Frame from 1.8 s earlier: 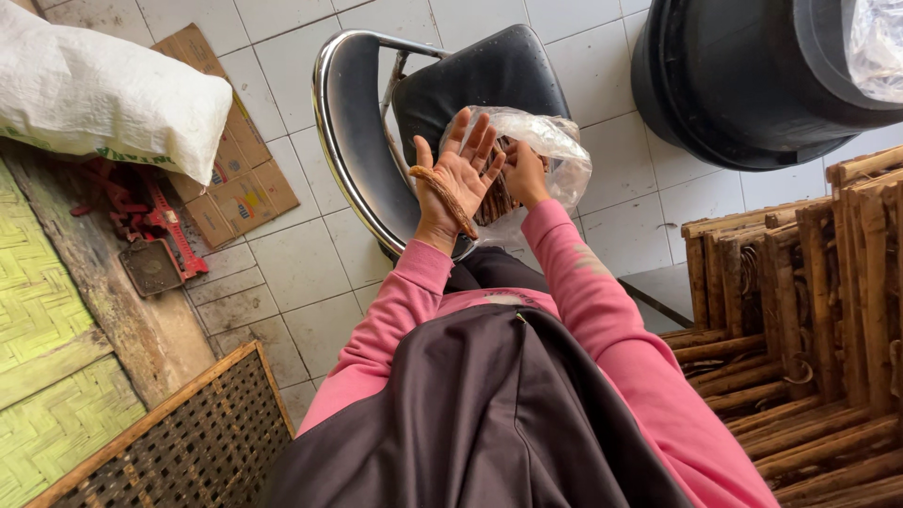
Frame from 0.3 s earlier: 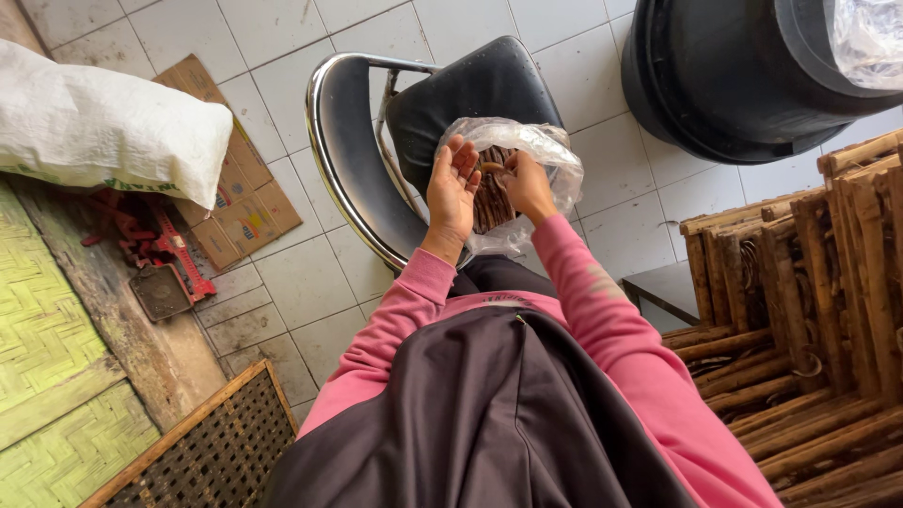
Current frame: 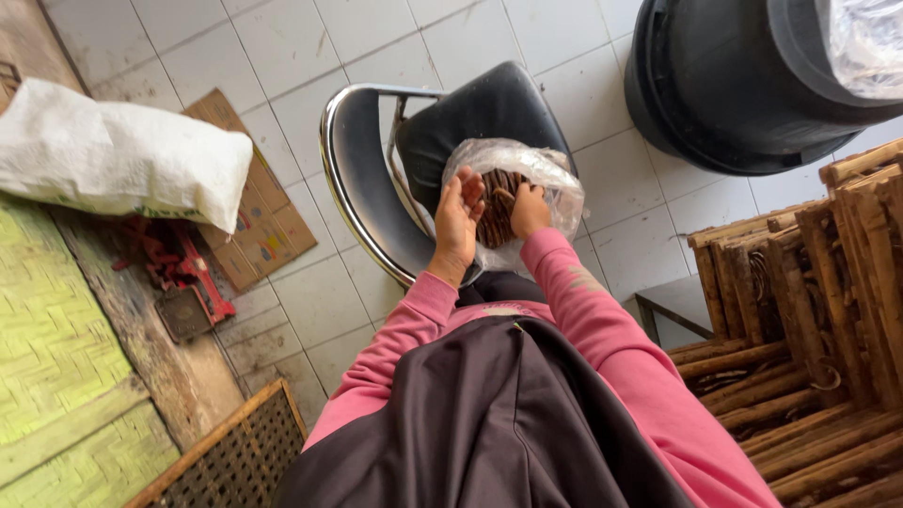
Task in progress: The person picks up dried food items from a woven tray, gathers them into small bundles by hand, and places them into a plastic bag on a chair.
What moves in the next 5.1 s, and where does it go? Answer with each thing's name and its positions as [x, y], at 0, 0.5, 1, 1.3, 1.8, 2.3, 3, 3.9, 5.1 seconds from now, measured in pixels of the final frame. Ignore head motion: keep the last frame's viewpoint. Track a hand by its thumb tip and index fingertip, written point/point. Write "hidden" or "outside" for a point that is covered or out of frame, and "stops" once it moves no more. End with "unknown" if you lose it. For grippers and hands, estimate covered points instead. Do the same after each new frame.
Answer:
left hand: [454, 182]/[467, 171] [562, 199]/[576, 198] [808, 413]/[818, 425] outside outside outside outside outside outside
right hand: [520, 204]/[522, 193] [565, 226]/[570, 215] [743, 425]/[743, 415] outside/[772, 505] outside outside outside outside outside

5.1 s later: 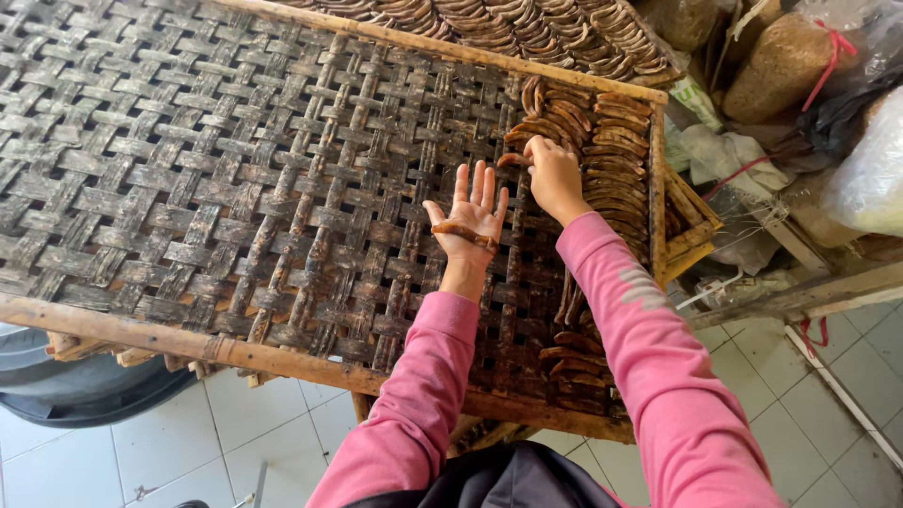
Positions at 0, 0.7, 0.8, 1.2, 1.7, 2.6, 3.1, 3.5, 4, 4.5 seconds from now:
bundle of dried banana strips: [464, 234] [465, 228] [464, 229] [478, 230] [477, 231] [478, 226] stops
left hand: [421, 200]/[464, 163] [434, 195]/[483, 163] [434, 196]/[483, 164] [438, 195]/[488, 165] [437, 195]/[484, 164] [430, 192]/[481, 162] [430, 193]/[479, 164] [423, 192]/[475, 158] stops
right hand: [530, 164]/[528, 153] [476, 223]/[469, 214] [479, 222]/[471, 212] [544, 154]/[539, 139] [526, 149]/[527, 141] [539, 145]/[530, 130] [521, 149]/[518, 139] [489, 208]/[494, 193] [486, 207]/[486, 187] [489, 205]/[482, 180]

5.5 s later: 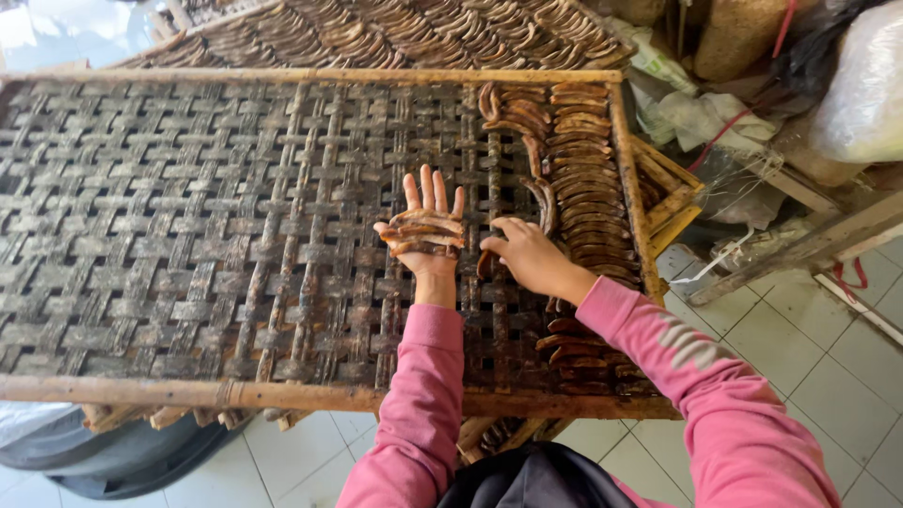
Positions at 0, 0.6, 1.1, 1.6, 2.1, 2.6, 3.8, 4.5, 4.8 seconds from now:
bundle of dried banana strips: [422, 234] [476, 242] [443, 246] [346, 265] [380, 262] [428, 260] [439, 248] [436, 255] [442, 249]
left hand: [371, 223]/[405, 175] [426, 213]/[477, 176] [389, 227]/[429, 183] [280, 277]/[294, 213] [317, 267]/[337, 211] [373, 253]/[403, 210] [383, 237]/[425, 214] [391, 240]/[427, 195] [391, 239]/[428, 197]
right hand: [502, 255]/[487, 242] [587, 143]/[589, 142] [514, 134]/[513, 130] [394, 243]/[398, 211] [426, 224]/[418, 219] [444, 181]/[438, 181] [501, 146]/[498, 140] [441, 234]/[440, 224] [446, 202]/[447, 201]

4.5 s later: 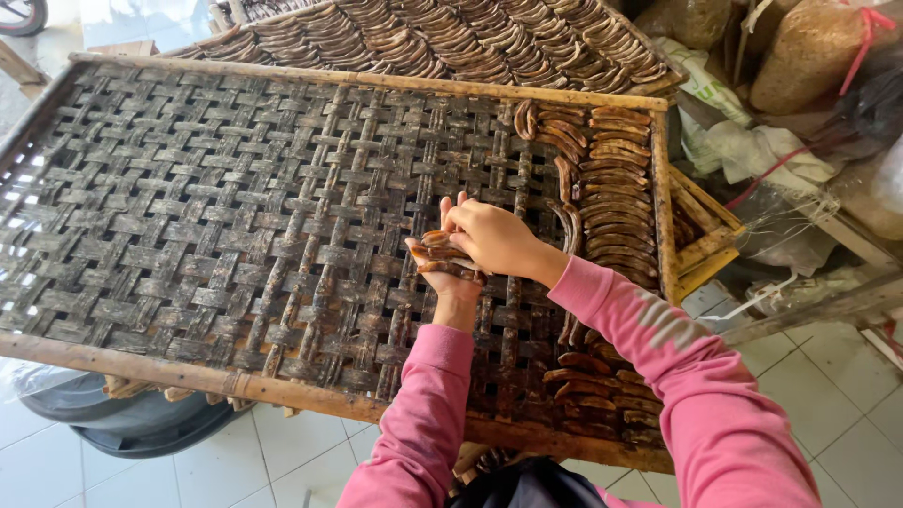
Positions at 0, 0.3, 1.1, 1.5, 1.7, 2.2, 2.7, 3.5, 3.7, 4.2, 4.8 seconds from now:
bundle of dried banana strips: [447, 257] [455, 252] [458, 251] [458, 256] [457, 254] [457, 247] [460, 251] [462, 250] [461, 247] [461, 253] [471, 250]
left hand: [404, 237]/[445, 195] [405, 236]/[447, 197] [408, 235]/[446, 193] [408, 234]/[445, 192] [409, 236]/[446, 195] [409, 227]/[449, 188] [410, 235]/[451, 193] [409, 233]/[452, 190] [410, 233]/[454, 192] [411, 238]/[456, 197] [424, 232]/[470, 194]
right hand: [450, 239]/[451, 229] [460, 207]/[462, 206] [522, 137]/[524, 121] [524, 130]/[532, 128] [531, 125]/[532, 126] [493, 163]/[485, 164] [517, 115]/[514, 103] [501, 135]/[497, 125] [473, 177]/[462, 170] [557, 98]/[550, 84] [556, 150]/[565, 127]

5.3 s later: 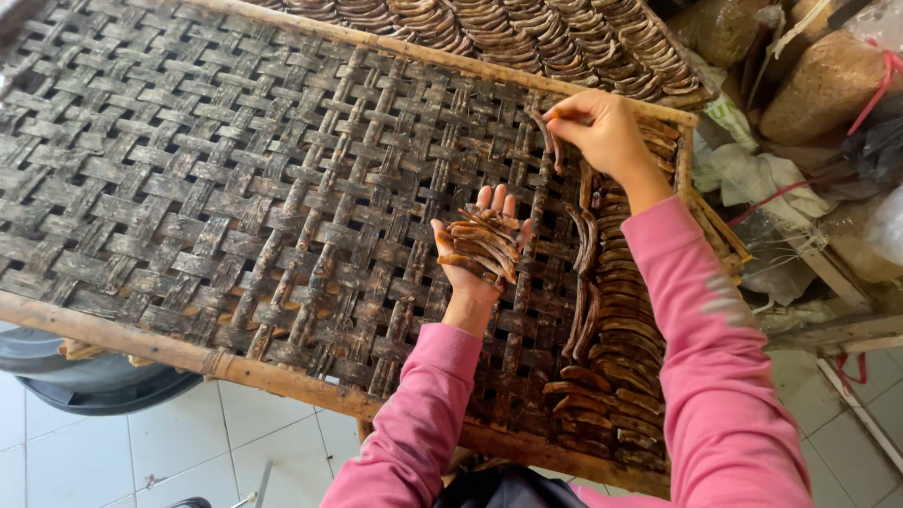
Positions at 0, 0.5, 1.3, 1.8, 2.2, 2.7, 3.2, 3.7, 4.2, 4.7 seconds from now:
bundle of dried banana strips: [480, 247] [468, 245] [465, 247] [470, 243] [471, 245] [470, 244] [414, 272] outside outside outside
dried banana strip: hidden hidden [578, 151] [578, 151] [578, 151] [556, 155] [406, 239] outside outside outside
left hand: [430, 218]/[484, 185] [415, 227]/[461, 190] [417, 224]/[464, 192] [419, 226]/[465, 191] [419, 229]/[466, 193] [419, 233]/[463, 197] [343, 264]/[400, 214] outside outside outside
right hand: [553, 121]/[551, 112] [570, 154]/[542, 153] [482, 217]/[481, 217] [538, 144]/[537, 139] [497, 205]/[494, 199] [558, 166]/[560, 147] [418, 235]/[410, 211] [378, 483]/[361, 457] outside outside

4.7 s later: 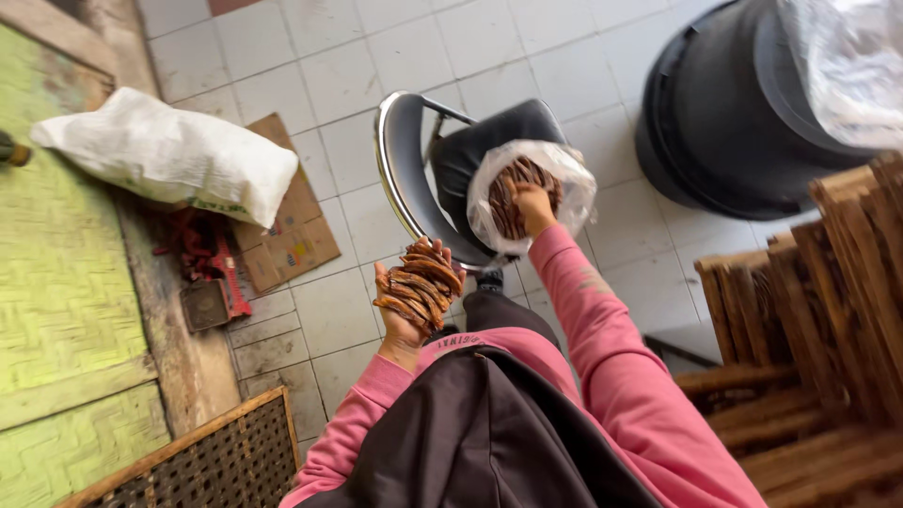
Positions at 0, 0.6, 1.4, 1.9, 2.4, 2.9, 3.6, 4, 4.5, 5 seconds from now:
bundle of dried banana strips: [419, 286] [439, 252] [473, 268] [441, 265] [445, 263] [480, 268] [471, 249] [475, 251] [456, 254] [479, 248]
left hand: [374, 262]/[422, 237] [398, 235]/[435, 207] [440, 236]/[485, 227] [399, 241]/[444, 222] [402, 239]/[444, 220] [447, 238]/[493, 229] [431, 222]/[475, 204] [437, 222]/[485, 210] [419, 227]/[462, 209] [444, 214]/[492, 203]
right hand: [513, 195]/[511, 185] [490, 221]/[494, 218] [496, 263]/[499, 250] [493, 220]/[494, 219] [478, 225]/[479, 218] [514, 259]/[512, 238] [500, 228]/[502, 219] [505, 230]/[504, 224] [508, 223]/[512, 218] [511, 214]/[512, 212]

